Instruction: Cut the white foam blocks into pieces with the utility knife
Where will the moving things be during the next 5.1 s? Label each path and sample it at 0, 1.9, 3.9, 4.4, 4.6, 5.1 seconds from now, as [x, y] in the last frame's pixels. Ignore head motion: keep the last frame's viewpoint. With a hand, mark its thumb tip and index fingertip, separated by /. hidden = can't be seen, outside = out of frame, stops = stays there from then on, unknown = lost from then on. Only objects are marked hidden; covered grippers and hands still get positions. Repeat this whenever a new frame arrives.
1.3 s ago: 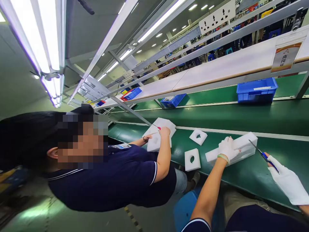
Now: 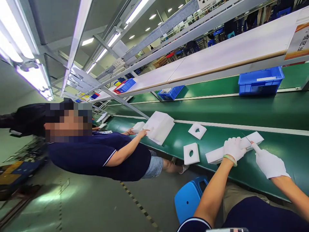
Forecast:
blue utility knife: [253, 144] hidden hidden [270, 151] [258, 148] [262, 145]
white foam block with four holes: [235, 148] [237, 143] hidden [247, 150] [245, 152] [239, 155]
left hand: [248, 149]/[240, 143] [226, 162]/[219, 153] unknown

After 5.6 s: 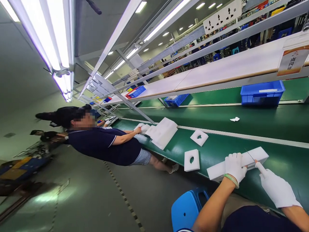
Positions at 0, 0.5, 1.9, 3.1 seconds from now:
blue utility knife: [255, 162] [254, 162] hidden [240, 167]
white foam block with four holes: [239, 164] [239, 164] [240, 161] [247, 152]
left hand: [247, 167]/[241, 157] [246, 167]/[241, 160] [221, 179]/[216, 169] [233, 173]/[227, 166]

